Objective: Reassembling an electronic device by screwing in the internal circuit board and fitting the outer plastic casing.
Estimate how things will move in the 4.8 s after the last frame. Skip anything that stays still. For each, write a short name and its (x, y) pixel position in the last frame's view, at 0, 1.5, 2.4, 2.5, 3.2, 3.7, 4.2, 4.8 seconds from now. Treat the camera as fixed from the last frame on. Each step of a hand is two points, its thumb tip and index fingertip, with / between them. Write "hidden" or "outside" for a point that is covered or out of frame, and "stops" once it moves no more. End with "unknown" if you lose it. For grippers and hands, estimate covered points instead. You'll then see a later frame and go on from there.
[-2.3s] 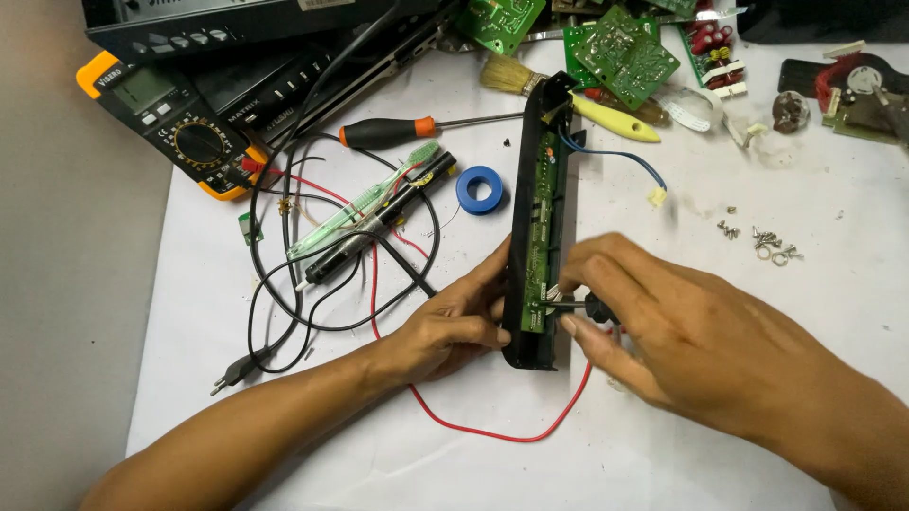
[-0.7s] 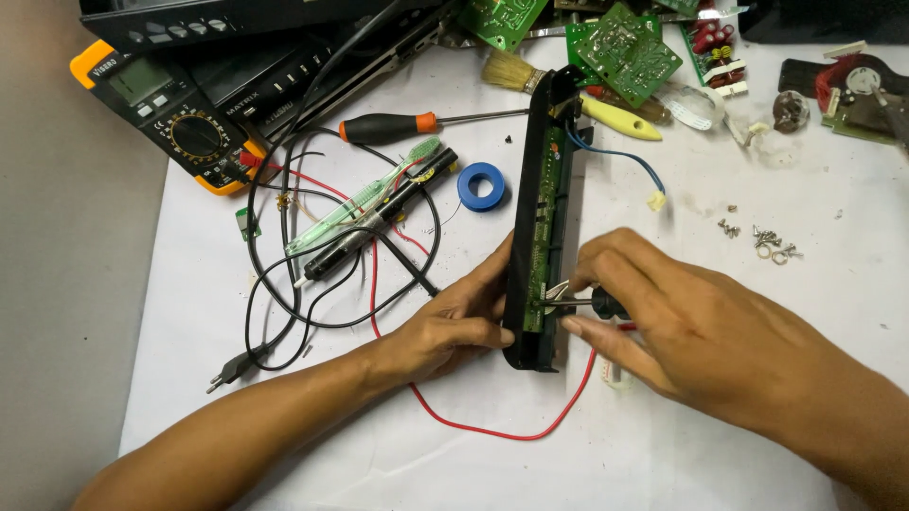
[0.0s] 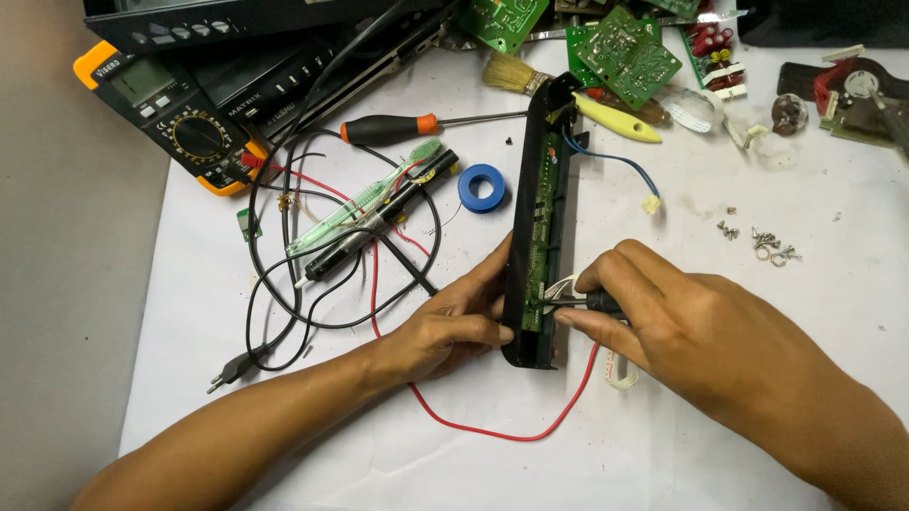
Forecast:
black plastic panel with green circuit board: (541, 223) (521, 223) (530, 223) (525, 224) (519, 220) (518, 221) (531, 230) (531, 233)
small black-handled screwdriver: (591, 301) (535, 308) (539, 306) (536, 317) (547, 319) (541, 318) (554, 324) (834, 224)
left hand: (506, 337)/(540, 223) (503, 308)/(498, 228) (512, 314)/(499, 235) (509, 310)/(493, 234) (504, 309)/(486, 232) (505, 311)/(484, 232) (512, 316)/(496, 235) (512, 308)/(513, 238)
right hand: (568, 328)/(613, 298) (526, 318)/(567, 335) (538, 313)/(571, 339) (539, 307)/(564, 326) (532, 312)/(558, 350) (530, 310)/(567, 348) (541, 316)/(553, 370) (783, 227)/(777, 224)

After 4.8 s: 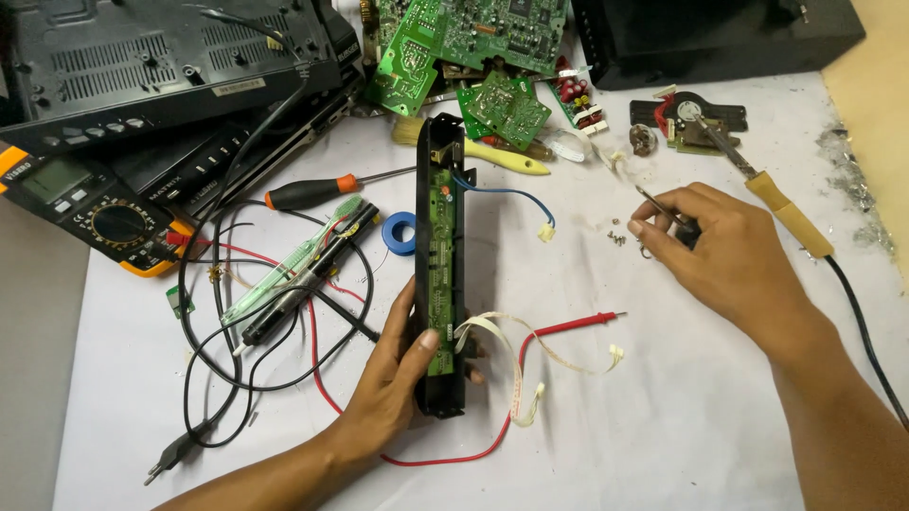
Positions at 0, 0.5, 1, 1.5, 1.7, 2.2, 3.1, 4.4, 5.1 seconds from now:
black plastic panel with green circuit board: (442, 265) (467, 279) (476, 282) (487, 291) (489, 294) (481, 292) (487, 299) (490, 301) (472, 290)
small black-handled screwdriver: (676, 221) (651, 243) (674, 245) (679, 290) (690, 312) (562, 285) (533, 290) (534, 292) (550, 260)
left hand: (433, 334)/(430, 273) (459, 352)/(450, 279) (451, 358)/(465, 285) (462, 372)/(472, 294) (468, 376)/(477, 293) (473, 374)/(472, 292) (495, 394)/(475, 298) (487, 387)/(477, 302) (471, 365)/(461, 268)
right hand: (643, 230)/(639, 228) (622, 247)/(630, 229) (640, 227)/(648, 218) (628, 285)/(634, 275) (633, 305)/(636, 292) (523, 292)/(522, 272) (503, 285)/(503, 279) (503, 284)/(506, 274) (551, 274)/(526, 257)

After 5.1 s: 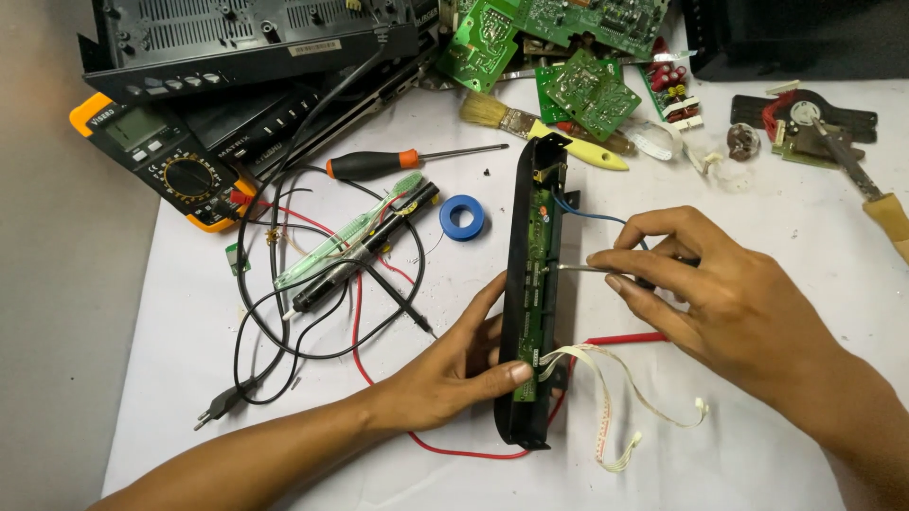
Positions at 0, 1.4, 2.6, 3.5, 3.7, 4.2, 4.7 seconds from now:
black plastic panel with green circuit board: (533, 291) (545, 302) (535, 293) (535, 291) (532, 291) (545, 299) (547, 307)
small black-handled screwdriver: (625, 270) (623, 286) (627, 283) (608, 292) (615, 291) (613, 304) (608, 316)
left hand: (525, 371)/(521, 264) (532, 381)/(538, 273) (534, 383)/(521, 270) (535, 380)/(522, 267) (530, 376)/(519, 263) (538, 389)/(535, 272) (535, 397)/(534, 278)
right hand: (623, 285)/(598, 263) (638, 284)/(587, 277) (604, 287)/(615, 275) (606, 301)/(605, 280) (595, 296)/(607, 291) (589, 307)/(599, 299) (576, 310)/(576, 303)

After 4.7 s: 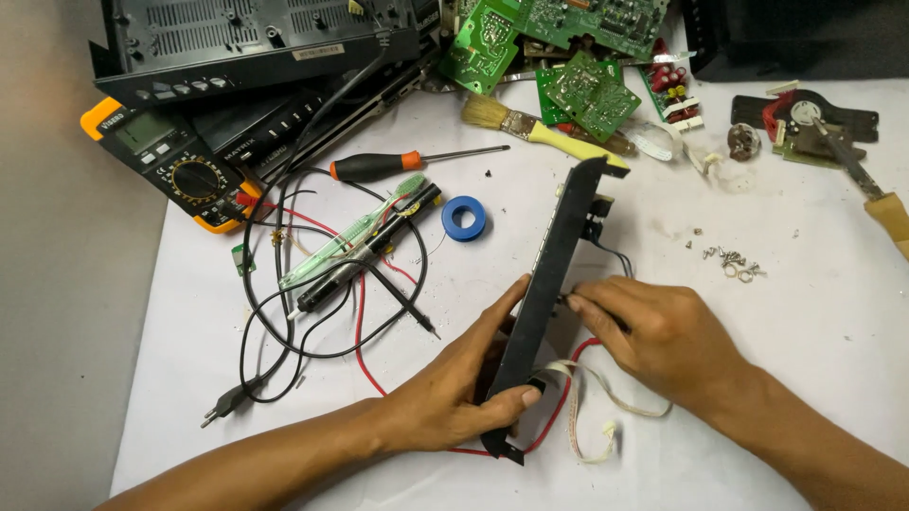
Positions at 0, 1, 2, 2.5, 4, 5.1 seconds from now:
black plastic panel with green circuit board: (547, 305) (512, 330) (522, 342) (516, 344) (522, 378) (526, 364)
small black-handled screwdriver: (608, 314) (543, 322) (591, 352) (541, 341) hidden hidden
left hand: (535, 393)/(535, 276) (516, 358)/(503, 271) (523, 379)/(509, 280) (526, 388)/(501, 277) (530, 424)/(503, 319) (531, 409)/(514, 310)
right hand: (576, 308)/(576, 301) (551, 317)/(551, 317) (549, 348)/(552, 374) (548, 344)/(554, 338) (550, 377)/(556, 377) (550, 365)/(564, 368)

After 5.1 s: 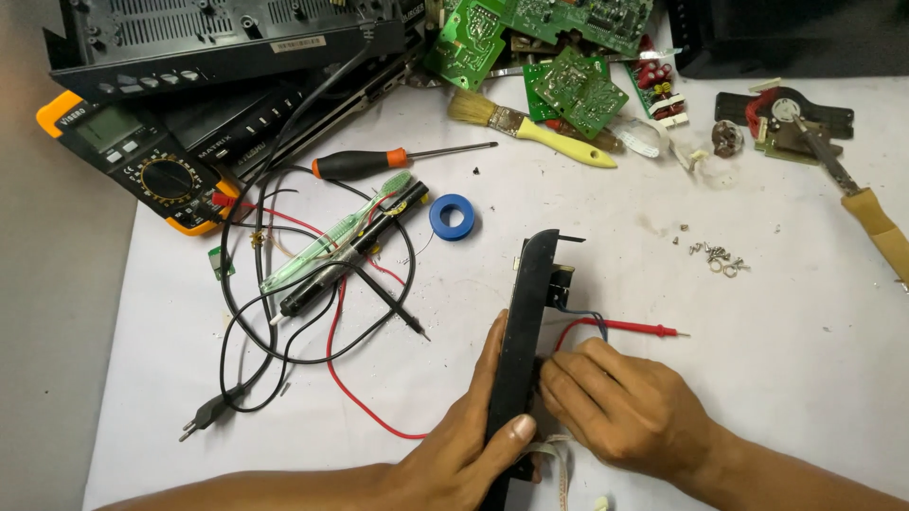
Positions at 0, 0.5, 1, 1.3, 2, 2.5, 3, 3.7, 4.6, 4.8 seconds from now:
black plastic panel with green circuit board: (518, 369) (518, 369) (517, 369) (522, 372) (525, 366) (531, 372) (508, 356) (511, 360) (543, 390) (540, 389)
small black-handled screwdriver: hidden hidden hidden (583, 376) (587, 377) (590, 378) (767, 273) (731, 260) (645, 342) (643, 344)
left hand: (525, 416)/(505, 314) (525, 414)/(502, 312) (523, 407)/(508, 308) (527, 410)/(510, 312) (525, 408)/(510, 311) (529, 416)/(523, 315) (500, 391)/(515, 295) (494, 357)/(538, 306) (520, 392)/(577, 344) (519, 388)/(579, 344)
right hand: (541, 369)/(555, 372) (542, 368)/(557, 365) (547, 363)/(573, 387) (545, 367)/(572, 416) (547, 373)/(571, 385) (534, 376)/(556, 427) (713, 265)/(713, 253) (698, 253)/(706, 241) (581, 336)/(582, 315) (575, 341)/(580, 316)

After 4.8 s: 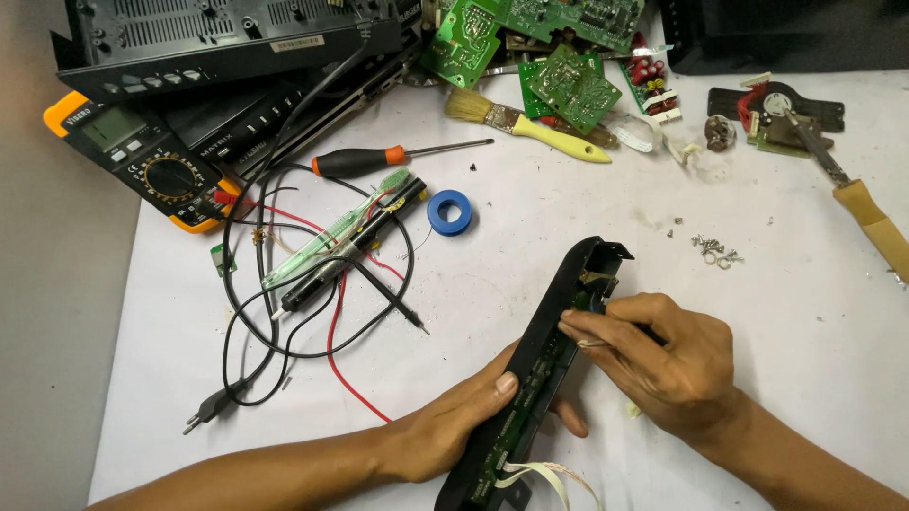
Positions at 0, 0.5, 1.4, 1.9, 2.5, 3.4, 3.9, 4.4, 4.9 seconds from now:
small black-handled screwdriver: (636, 332) (632, 335) (623, 341) (634, 337) (600, 363) (591, 357) (644, 338) (630, 333) (625, 337)
right hand: (570, 331)/(574, 306) (570, 331)/(573, 309) (582, 333)/(573, 312) (586, 327)/(578, 308) (578, 356)/(569, 339) (578, 358)/(566, 340) (601, 336)/(592, 319) (578, 329)/(573, 305) (574, 331)/(571, 304)

